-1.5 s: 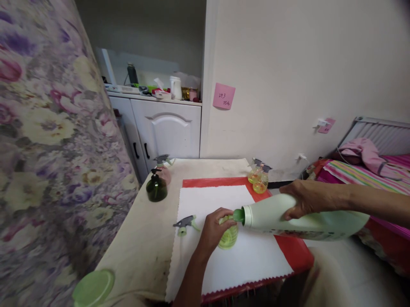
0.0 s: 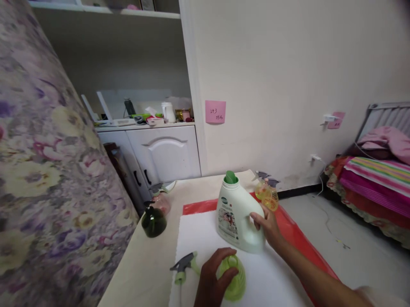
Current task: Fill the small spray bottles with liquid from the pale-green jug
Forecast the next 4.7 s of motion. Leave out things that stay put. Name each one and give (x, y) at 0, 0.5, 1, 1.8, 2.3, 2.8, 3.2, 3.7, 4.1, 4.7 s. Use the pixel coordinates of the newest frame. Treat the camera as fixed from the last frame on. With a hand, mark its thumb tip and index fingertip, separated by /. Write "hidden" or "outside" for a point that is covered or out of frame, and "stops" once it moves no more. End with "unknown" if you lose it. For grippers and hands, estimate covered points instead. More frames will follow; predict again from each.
yellow-green spray bottle body: (232, 278) (234, 278) (235, 282) (253, 303) (251, 301) (250, 300) (251, 301) (255, 304) outside outside
grey and green trigger spray head: (184, 264) (184, 264) (184, 264) (184, 264) (185, 269) (181, 268) (166, 264) (153, 274) (197, 263) (227, 280)
left hand: (233, 269)/(236, 255) (236, 267)/(237, 252) (246, 292)/(229, 255) outside/(240, 273) (181, 281)/(181, 280) (187, 275)/(182, 282) (178, 274)/(180, 281) (186, 288)/(176, 274) (225, 278)/(210, 262) (254, 295)/(238, 277)
right hand: (252, 213)/(256, 218) (272, 242)/(273, 225) (247, 305)/(236, 260) outside/(246, 272) outside/(246, 274) outside/(245, 274) outside/(245, 272) outside/(249, 275) outside/(250, 281) outside/(254, 281)

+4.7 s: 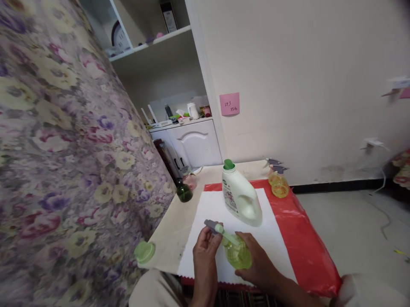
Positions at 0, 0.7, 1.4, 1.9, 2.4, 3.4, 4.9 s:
left hand: (220, 232)/(216, 223) (224, 237)/(221, 225) (224, 234)/(222, 222) (222, 229)/(223, 219) (222, 229)/(223, 219) (219, 233)/(220, 223) (232, 236)/(233, 225)
right hand: (241, 273)/(236, 234) (241, 273)/(238, 235) (242, 274)/(237, 232) (246, 272)/(239, 238) (251, 235)/(231, 249) (248, 234)/(235, 245) unknown

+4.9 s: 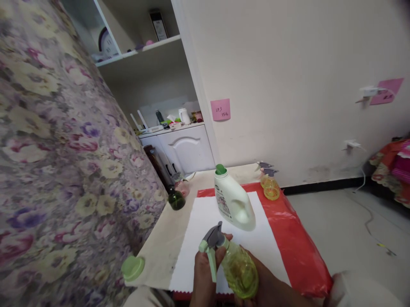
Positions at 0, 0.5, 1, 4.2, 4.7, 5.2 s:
yellow-green spray bottle body: hidden (241, 273) hidden (276, 201) stops
grey and green trigger spray head: (212, 240) (213, 244) (209, 242) (274, 184) stops

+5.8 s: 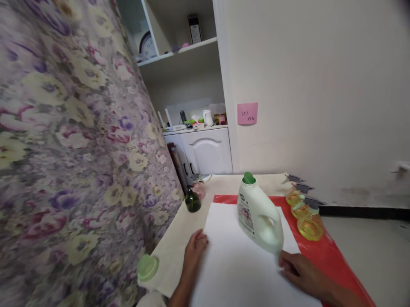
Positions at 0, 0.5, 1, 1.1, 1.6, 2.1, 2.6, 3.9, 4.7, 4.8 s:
dark green round bottle: (193, 202) (192, 200) (192, 200) (192, 200) (219, 254) (252, 297) outside outside outside outside
black pump head: (190, 188) (189, 187) (188, 187) (186, 187) (202, 231) (238, 257) (241, 278) (245, 274) (238, 278) (237, 277)
left hand: (206, 237)/(203, 231) (198, 200)/(185, 195) (196, 198)/(186, 195) (196, 199)/(185, 196) (216, 257)/(205, 238) outside/(241, 268) (244, 293)/(255, 281) (250, 295)/(252, 277) (249, 294)/(249, 283) (250, 292)/(247, 280)

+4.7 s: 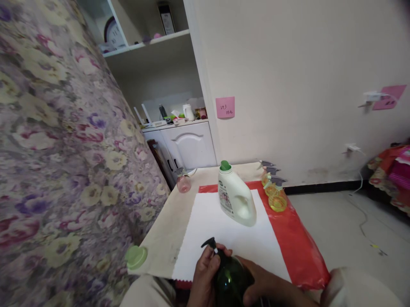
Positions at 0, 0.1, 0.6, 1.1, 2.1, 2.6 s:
black pump head: (210, 244) (210, 244) (212, 243) (214, 238) (209, 241) (200, 237)
left hand: (220, 255)/(221, 249) (221, 254)/(220, 247) (220, 257)/(219, 246) (220, 254)/(221, 241) (217, 256)/(221, 243) (212, 249)/(212, 238)

